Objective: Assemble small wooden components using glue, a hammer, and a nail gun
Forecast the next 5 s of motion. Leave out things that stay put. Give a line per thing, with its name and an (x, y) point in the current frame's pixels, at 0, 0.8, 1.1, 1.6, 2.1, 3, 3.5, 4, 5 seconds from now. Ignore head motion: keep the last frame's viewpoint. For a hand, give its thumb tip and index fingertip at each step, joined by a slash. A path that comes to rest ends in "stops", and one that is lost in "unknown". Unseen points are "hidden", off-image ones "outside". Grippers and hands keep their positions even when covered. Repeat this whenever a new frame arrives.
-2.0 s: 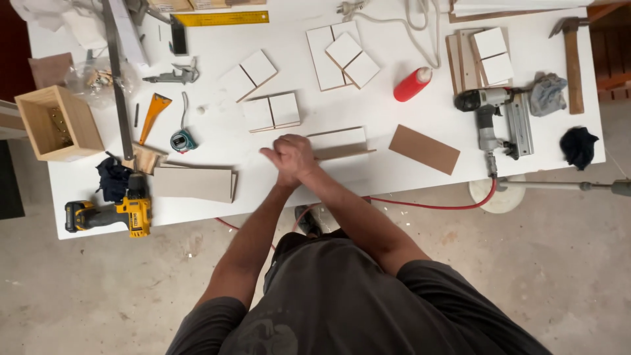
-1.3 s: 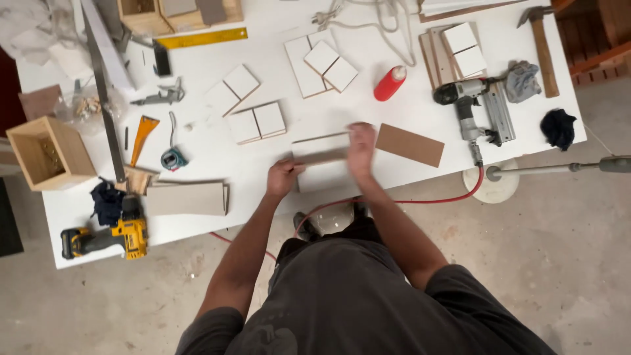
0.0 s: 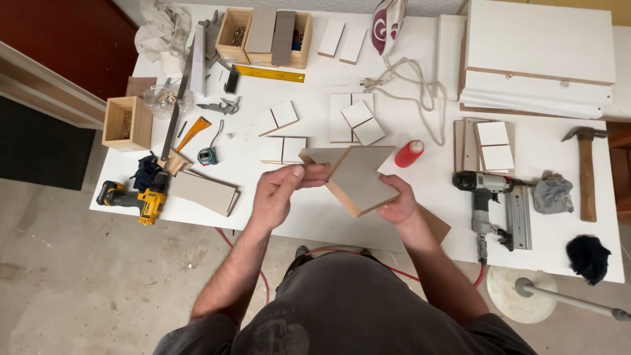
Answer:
white board assembly with upright divider: (350, 176) (333, 171) (333, 173) (335, 186) (336, 225) (319, 191) (326, 194) stops
small white grooved panel: (363, 122) (363, 122) (363, 122) (363, 122) (363, 122) (363, 122) (363, 122) (363, 122) (366, 193)
left hand: (299, 167)/(324, 167) (290, 160)/(292, 156) (288, 158)/(296, 162) (341, 189)/(344, 184) (341, 220)/(342, 216) (346, 195)/(344, 195) (320, 195)/(323, 197) (315, 197)/(318, 201) (330, 208)/(329, 194)
right hand: (382, 175)/(370, 176) (373, 175)/(362, 168) (372, 176)/(361, 175) (345, 205)/(359, 171) (344, 220)/(343, 213) (342, 217)/(346, 206) (343, 205)/(344, 204) (355, 202)/(359, 207) (364, 202)/(376, 208)

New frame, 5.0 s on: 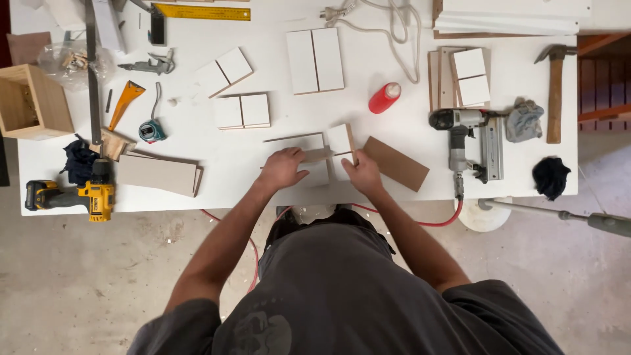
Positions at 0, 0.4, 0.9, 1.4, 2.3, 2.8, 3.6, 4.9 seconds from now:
small white grooved panel: (343, 151) (337, 155) (332, 155) (330, 152) (330, 154) (329, 157) (333, 155) (340, 153)
left hand: (307, 172)/(303, 158) (310, 163)/(306, 164) (310, 161)/(307, 162) (315, 159)/(309, 161) (313, 163)/(307, 163) (313, 165)/(306, 165) (318, 162)/(316, 164) (311, 160)/(312, 158)
right hand: (341, 161)/(355, 166) (335, 163)/(346, 167) (328, 167)/(340, 165) (330, 169)/(337, 164) (326, 173)/(334, 164) (326, 176)/(333, 166) (333, 170)/(340, 168) (345, 161)/(349, 160)

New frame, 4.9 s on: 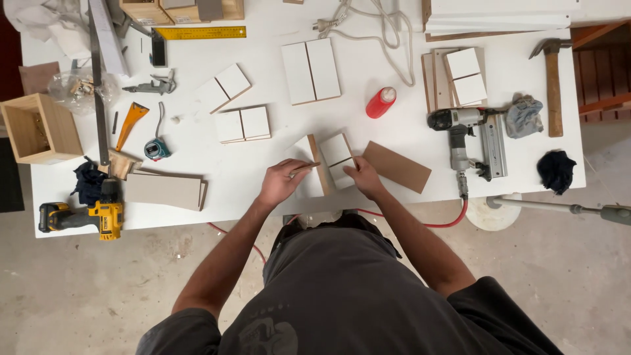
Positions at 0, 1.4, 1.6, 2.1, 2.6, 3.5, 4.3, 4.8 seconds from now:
white board assembly with upright divider: (306, 168) (306, 184) (307, 185) (316, 171) (288, 179) stops
small white grooved panel: (339, 161) (337, 158) (337, 158) (337, 158) (343, 163) (324, 164) stops
left hand: (310, 170)/(311, 167) (307, 182)/(306, 183) (311, 183)/(310, 184) (314, 178)/(315, 178) (305, 173)/(303, 172) (313, 173)/(311, 177) stops
right hand: (345, 168)/(349, 167) (316, 191)/(320, 180) (317, 191)/(321, 181) (321, 196)/(333, 166) (333, 180)/(361, 167) (325, 174)/(331, 166) (324, 178)/(326, 171) (325, 178)/(329, 164)

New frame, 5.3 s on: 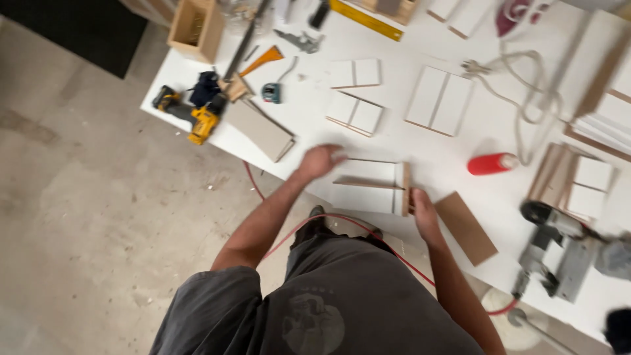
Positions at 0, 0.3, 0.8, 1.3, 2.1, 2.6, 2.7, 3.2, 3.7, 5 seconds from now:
small white grooved panel: (403, 188) (403, 189) (403, 189) (409, 190) (402, 181) (407, 183) (407, 183) (409, 187) (389, 178) (389, 182)
claw hammer with wooden handle: outside outside outside outside outside (521, 261) (473, 245) (443, 212) (429, 195) (426, 225)
left hand: (345, 156)/(341, 149) (238, 106)/(237, 103) (322, 123)/(309, 125) (392, 204)/(393, 187) (388, 182)/(384, 185) (391, 183)/(389, 185) (390, 184)/(388, 187) (398, 190)/(399, 188) (382, 185)/(388, 176) (401, 198)/(380, 157)
right hand: (415, 184)/(410, 187) (430, 195)/(422, 195) (433, 219)/(431, 226) (615, 276)/(607, 276) outside (501, 249)/(504, 252) (459, 235)/(461, 239) (419, 201)/(432, 205) (401, 191)/(415, 193) (417, 230)/(424, 218)

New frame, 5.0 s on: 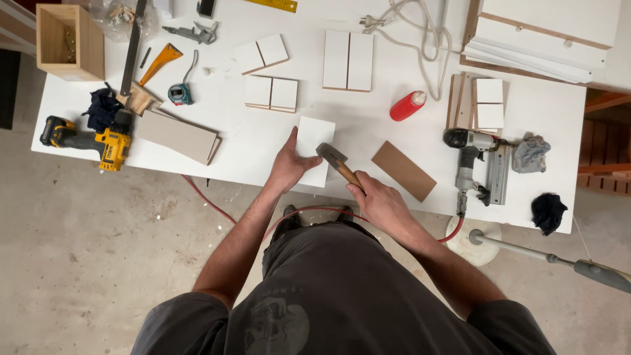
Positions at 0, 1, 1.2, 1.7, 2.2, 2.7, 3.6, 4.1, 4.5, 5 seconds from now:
white board assembly with upright divider: (304, 160) hidden hidden hidden hidden hidden hidden (286, 144) (298, 140) (299, 147)
small white grooved panel: (314, 151) (316, 153) (316, 152) (314, 152) (314, 152) (314, 154) (313, 156) (316, 144) (326, 155) (328, 156)
claw hammer with wooden handle: (353, 178) (340, 171) (338, 170) (338, 170) (337, 171) (338, 171) (344, 173) (397, 176) (414, 173) (416, 182)
left hand: (328, 162)/(300, 130) (322, 160)/(297, 131) (321, 160)/(297, 131) (320, 161)/(296, 134) (324, 162)/(300, 132) (324, 160)/(301, 131) (325, 159)/(302, 129) (321, 154)/(305, 128) (326, 163)/(321, 140) (307, 159)/(307, 153)
right hand: (350, 187)/(355, 174) (339, 180)/(343, 169) (337, 179)/(341, 167) (337, 180)/(341, 169) (334, 181)/(338, 169) (335, 178)/(339, 168) (342, 177)/(346, 168) (391, 182)/(401, 172) (408, 178)/(419, 168) (381, 174)/(394, 164)

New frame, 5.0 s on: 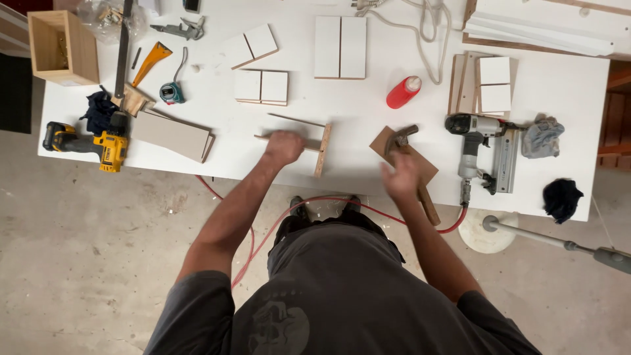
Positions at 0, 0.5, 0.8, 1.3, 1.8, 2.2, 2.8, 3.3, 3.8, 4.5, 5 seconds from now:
white board assembly with upright divider: (292, 141) (301, 152) stops
small white grooved panel: (322, 149) (337, 145) stops
claw hammer with wooden handle: (416, 174) (416, 174) (412, 164) (358, 161) (359, 157) (358, 161) (364, 162) (363, 175) (367, 186) (363, 175) (363, 177)
left hand: (301, 152)/(300, 147) (315, 150)/(315, 153) (316, 150)/(316, 151) (314, 150)/(316, 149) (315, 149)/(317, 149) (320, 148)/(319, 147) (318, 148)/(318, 150) (316, 149)/(316, 152) (319, 161)/(320, 141) stops
right hand: (376, 166)/(390, 154) (351, 156)/(355, 149) (402, 167)/(416, 157) (350, 161)/(357, 154) (352, 160)/(358, 152) (351, 163)/(358, 155) (357, 166)/(362, 159) (356, 178)/(363, 170) (365, 164)/(356, 176) (360, 154)/(353, 167) (357, 153)/(353, 167)

